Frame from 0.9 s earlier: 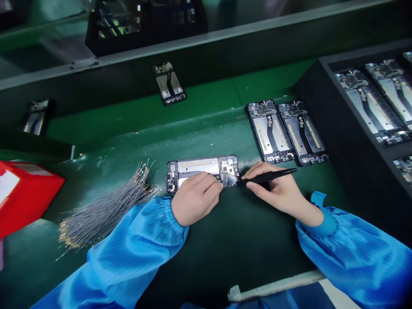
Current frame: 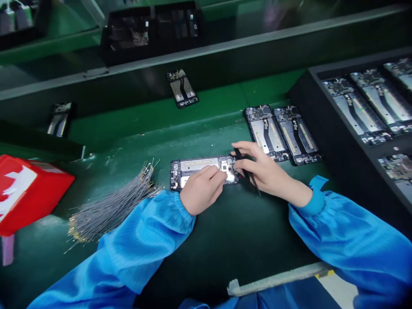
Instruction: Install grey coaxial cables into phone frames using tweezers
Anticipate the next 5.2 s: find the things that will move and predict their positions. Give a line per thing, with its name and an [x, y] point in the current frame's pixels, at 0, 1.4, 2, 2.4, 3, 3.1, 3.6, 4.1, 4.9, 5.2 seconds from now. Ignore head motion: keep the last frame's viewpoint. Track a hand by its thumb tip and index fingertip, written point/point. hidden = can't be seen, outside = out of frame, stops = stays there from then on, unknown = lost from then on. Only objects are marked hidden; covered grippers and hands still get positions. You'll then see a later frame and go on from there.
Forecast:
black tweezers: [248, 173] [241, 177] [234, 176] [231, 175] [228, 172] [225, 172] [230, 175] [227, 176] [215, 178] [220, 174]
phone frame: [205, 173] [203, 172] [195, 171] [195, 173] [193, 176] [193, 175] [191, 176] [190, 176] [189, 178] [182, 109]
left hand: [223, 180]/[225, 181] [212, 188]/[224, 185] [212, 188]/[223, 186] [212, 186]/[221, 186] [211, 187]/[220, 190] [211, 187]/[220, 190] [210, 183]/[214, 185] [210, 182]/[213, 185] [159, 188]/[170, 180] [150, 244]/[162, 230]
right hand: [240, 174]/[235, 173] [236, 178]/[235, 174] [234, 177]/[231, 172] [228, 177]/[228, 171] [223, 179]/[224, 169] [224, 179]/[224, 168] [220, 181]/[225, 171] [221, 175]/[223, 171] [212, 183]/[208, 168] [206, 110]/[204, 100]

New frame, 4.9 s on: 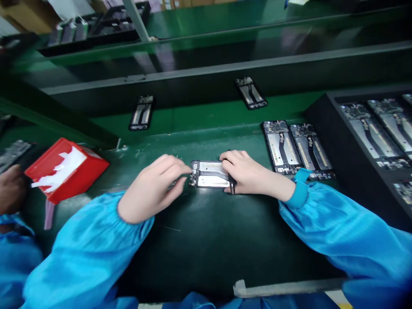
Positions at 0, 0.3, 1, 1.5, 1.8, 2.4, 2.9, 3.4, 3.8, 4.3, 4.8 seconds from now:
black tweezers: [231, 180] [236, 177] [247, 171] [224, 215] [223, 187] [220, 177] [219, 176] [219, 188] [223, 189] [263, 174] [279, 189]
phone frame: [218, 174] [211, 116] [213, 108] stops
phone frame: [251, 93] [251, 93] [231, 148] [225, 171] [220, 174] [223, 172] [223, 173] [221, 173] [222, 174] [218, 183] [219, 183]
left hand: [188, 181]/[196, 176] [169, 231]/[180, 220] [185, 185]/[190, 188] [195, 182]/[198, 185] [198, 185]/[197, 188] [198, 189]/[197, 193] [198, 190]/[196, 194] [199, 190]/[197, 194] [196, 189]/[195, 191] [214, 202]/[212, 204] [227, 197]/[226, 199]
right hand: [228, 185]/[226, 171] [228, 119]/[227, 110] [239, 167]/[245, 163] [210, 200]/[213, 199] [204, 186]/[205, 189] [206, 183]/[205, 183] [206, 184]/[205, 183] [205, 190]/[204, 191] [211, 183]/[210, 185] [249, 175]/[249, 177] [259, 191]/[259, 190]

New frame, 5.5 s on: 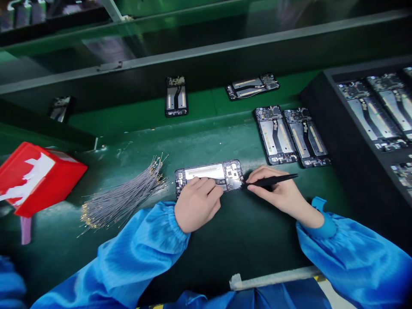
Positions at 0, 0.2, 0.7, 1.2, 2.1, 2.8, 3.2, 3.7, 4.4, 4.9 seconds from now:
black tweezers: [270, 180] [270, 190] [267, 195] [249, 177] [237, 175] [236, 174] [235, 173] [232, 174] stops
phone frame: [209, 179] [209, 178] [210, 184] [212, 199] [220, 189] [209, 189] [204, 184] [203, 183] [196, 188] [192, 189]
left hand: [218, 193]/[216, 197] [218, 194]/[216, 197] [224, 193]/[224, 195] [226, 186]/[226, 188] [229, 196]/[238, 191] [217, 194]/[230, 191] [219, 195]/[230, 191] [220, 195]/[229, 191] [216, 195]/[226, 196] [216, 191]/[222, 192]
right hand: [249, 187]/[249, 186] [250, 191]/[249, 191] [248, 193]/[248, 196] [245, 181]/[228, 166] [241, 183]/[221, 156] [239, 183]/[220, 155] [238, 184]/[220, 157] [237, 184]/[219, 158] [231, 184]/[218, 156] [229, 185]/[214, 163]

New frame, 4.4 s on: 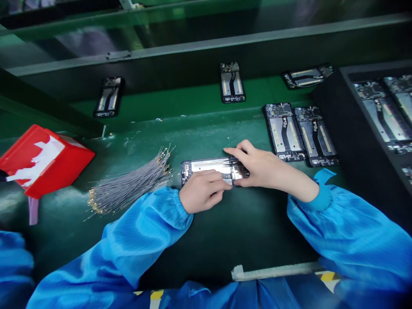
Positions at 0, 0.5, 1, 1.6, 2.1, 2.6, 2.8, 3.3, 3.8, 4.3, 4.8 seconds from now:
black tweezers: [236, 165] [237, 167] [226, 166] [226, 163] hidden hidden hidden hidden [220, 161] stops
phone frame: [214, 173] [214, 173] [213, 174] [212, 174] [200, 112] [239, 75] stops
phone frame: [232, 82] [232, 82] [232, 82] [232, 82] [232, 82] [256, 65] [238, 78] [217, 160] [208, 162] [212, 157] [212, 156]
left hand: [222, 188]/[232, 190] [222, 184]/[227, 186] [221, 181]/[224, 184] [218, 190]/[223, 191] [157, 180]/[162, 173] [135, 177]/[148, 165] [136, 177]/[148, 163] [177, 153]/[178, 154] [197, 172]/[200, 174] [200, 173]/[198, 177] [201, 174]/[198, 181]
right hand: [237, 179]/[225, 150] [235, 179]/[221, 157] [233, 178]/[230, 164] [233, 178]/[230, 165] [220, 119]/[223, 106] [248, 82]/[265, 66] [240, 103]/[251, 89] [225, 183]/[230, 178] [212, 160]/[212, 166] [211, 167]/[209, 165] [211, 169]/[209, 166]

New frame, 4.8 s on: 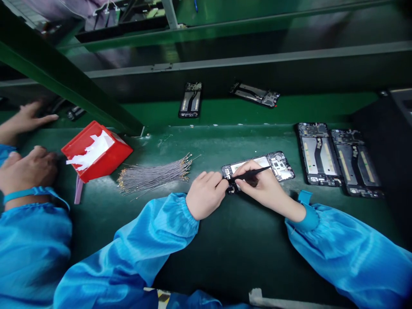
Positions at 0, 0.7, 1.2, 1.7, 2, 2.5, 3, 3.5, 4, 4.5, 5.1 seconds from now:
black tweezers: [249, 174] [250, 175] [248, 188] [290, 162] [296, 175] [316, 194] [311, 192] [311, 192] [308, 203] [280, 184] [276, 185]
phone frame: [258, 173] [258, 172] [257, 172] [257, 174] [252, 179] stops
left hand: [226, 184]/[221, 189] [226, 184]/[221, 190] [226, 185]/[222, 190] [220, 186]/[219, 186] [238, 199]/[234, 201] [256, 194]/[251, 195] [255, 195]/[251, 196] [254, 195]/[252, 197] [255, 195]/[253, 197] [254, 188]/[258, 187] [253, 191]/[263, 189]
right hand: [238, 180]/[237, 177] [238, 181]/[237, 178] [237, 187]/[235, 188] [274, 165]/[274, 165] [284, 176]/[283, 177] [288, 191]/[290, 189] [285, 193]/[284, 191] [284, 194]/[283, 192] [284, 199]/[282, 200] [282, 186]/[266, 170] [274, 191]/[262, 169]

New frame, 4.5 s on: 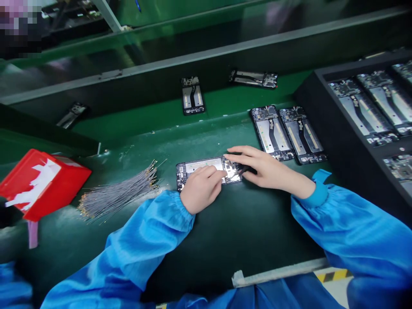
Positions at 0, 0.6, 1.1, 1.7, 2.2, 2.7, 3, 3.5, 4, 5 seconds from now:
black tweezers: [241, 170] [239, 172] [240, 172] [239, 173] [235, 172] [238, 170] [237, 170] [232, 170] [229, 167] [221, 172]
left hand: [221, 179]/[226, 177] [221, 182]/[231, 178] [222, 183]/[233, 179] [222, 192]/[236, 186] [222, 193]/[236, 186] [214, 189]/[227, 186] [215, 188]/[228, 186] [217, 188]/[227, 186] [213, 186]/[222, 187] [212, 180]/[212, 186]
right hand: [244, 171]/[226, 159] [240, 177]/[224, 159] [240, 179]/[226, 163] [239, 180]/[229, 166] [239, 179]/[228, 167] [238, 178]/[229, 166] [236, 179]/[228, 166] [237, 178]/[228, 167] [231, 181]/[225, 166] [228, 179]/[223, 167]

